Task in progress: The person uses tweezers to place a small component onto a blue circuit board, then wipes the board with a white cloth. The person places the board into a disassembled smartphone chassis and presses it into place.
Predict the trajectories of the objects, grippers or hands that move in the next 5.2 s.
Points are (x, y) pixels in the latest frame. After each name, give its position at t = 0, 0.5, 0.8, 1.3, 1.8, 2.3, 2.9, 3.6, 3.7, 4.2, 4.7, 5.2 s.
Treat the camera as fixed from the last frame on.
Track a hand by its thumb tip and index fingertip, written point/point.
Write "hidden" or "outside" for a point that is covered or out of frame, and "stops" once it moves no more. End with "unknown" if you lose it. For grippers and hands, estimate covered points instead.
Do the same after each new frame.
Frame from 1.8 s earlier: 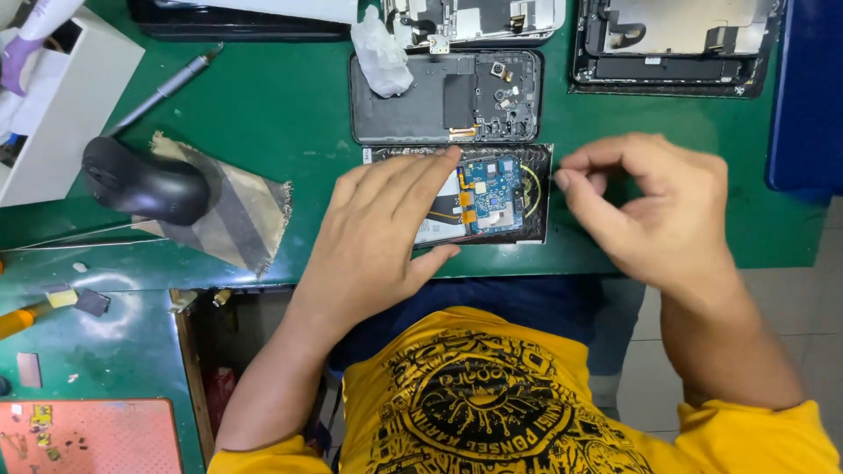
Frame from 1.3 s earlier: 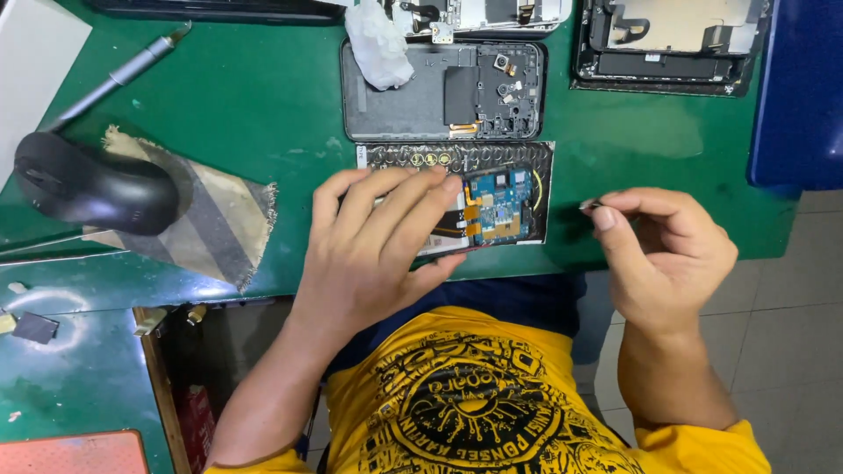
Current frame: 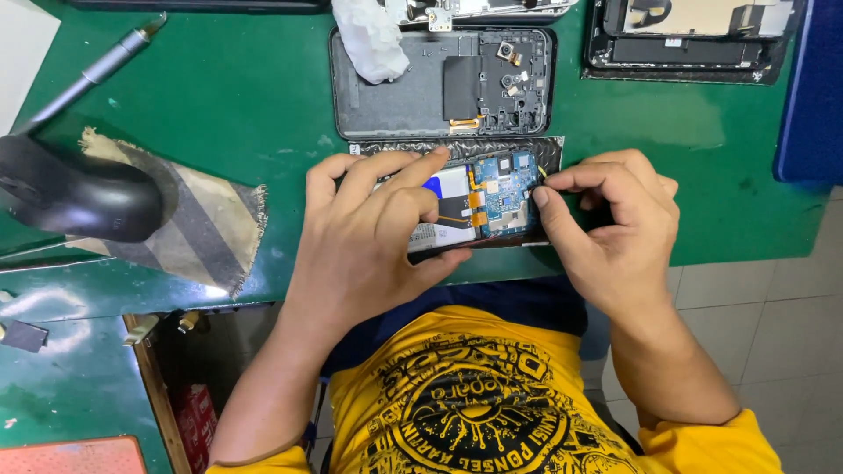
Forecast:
large square camera module with silver rim: (506, 51) (506, 51) (506, 51) (506, 51) (506, 51) (506, 51) (506, 51) (510, 74) (510, 77) (513, 91) (513, 169) (514, 168)
right hand: (542, 188)/(554, 189) (547, 186)/(551, 200) (559, 189)/(571, 206) (552, 212)/(536, 195) (538, 239)/(525, 196) (553, 232)/(527, 202) (543, 240)/(526, 202) (506, 58)/(513, 43) (506, 59)/(514, 44) (525, 108)/(534, 93) (549, 161)/(532, 147) (524, 182)/(518, 156)

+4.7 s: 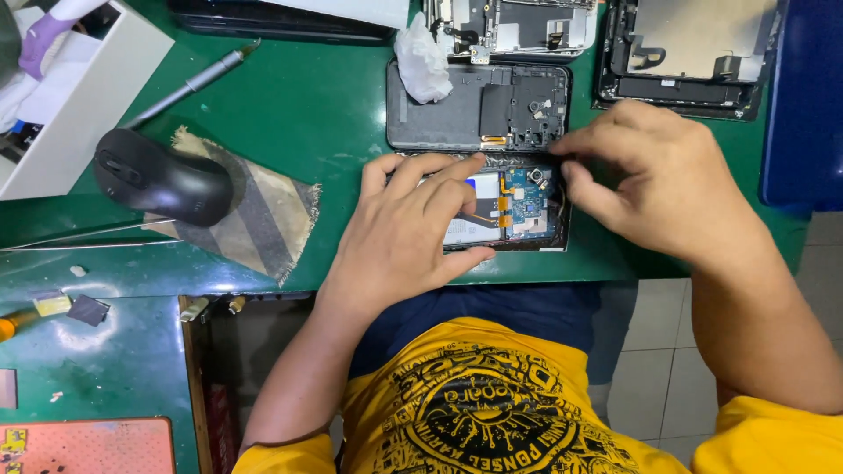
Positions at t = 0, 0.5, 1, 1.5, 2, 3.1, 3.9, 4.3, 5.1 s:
small camera module with flex connector: (535, 108) (535, 108) (535, 108) (535, 108) (535, 108) (535, 108) (548, 148) (553, 166) (552, 176)
right hand: (567, 170)/(553, 157) (544, 189)/(540, 166) (539, 191)/(539, 164) (536, 208)/(529, 187) (542, 211)/(531, 190) (568, 171)/(562, 156) (533, 106)/(546, 101) (549, 174)/(564, 165) (559, 182)/(554, 169)

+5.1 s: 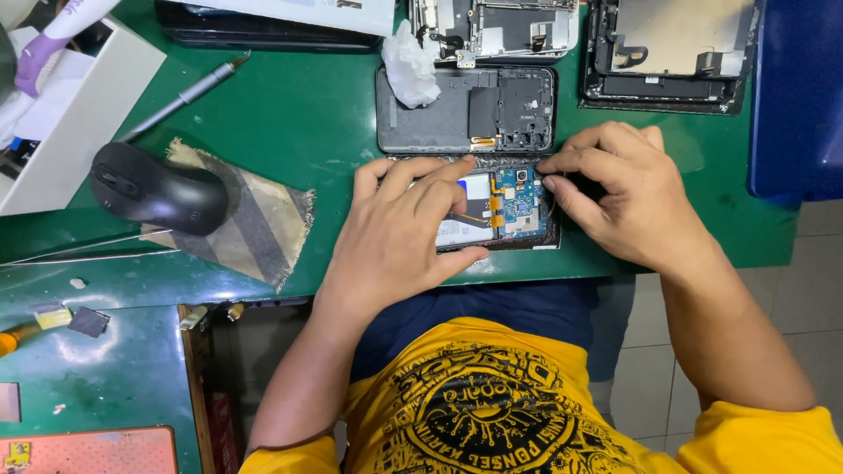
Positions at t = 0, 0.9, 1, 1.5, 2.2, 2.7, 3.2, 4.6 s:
small camera module with silver connector: (532, 104) (532, 104) (532, 104) (532, 99) (509, 138) (509, 179) (503, 177) (505, 174)
right hand: (548, 180)/(542, 168) (550, 201)/(536, 184) (549, 201)/(535, 184) (536, 107)/(533, 89) (528, 163)/(518, 149) (522, 179)/(520, 181) (514, 176)/(504, 170) (510, 169)/(516, 167)

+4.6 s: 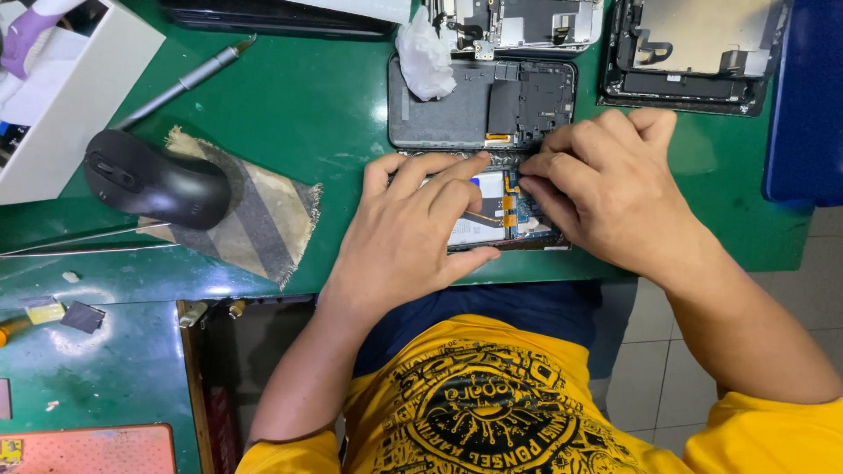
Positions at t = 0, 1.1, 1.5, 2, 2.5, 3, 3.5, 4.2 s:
left hand: (494, 258)/(469, 210) (504, 177)/(503, 181) (507, 179)/(506, 180) (513, 175)/(503, 181) (513, 175)/(504, 183) (513, 172)/(505, 184) (514, 172)/(506, 183) (499, 238)/(505, 168)
right hand: (524, 168)/(530, 166) (549, 197)/(531, 189) (550, 205)/(529, 190) (545, 204)/(527, 191) (534, 204)/(523, 192) (540, 202)/(528, 189) (538, 194)/(529, 185) (596, 172)/(588, 150)

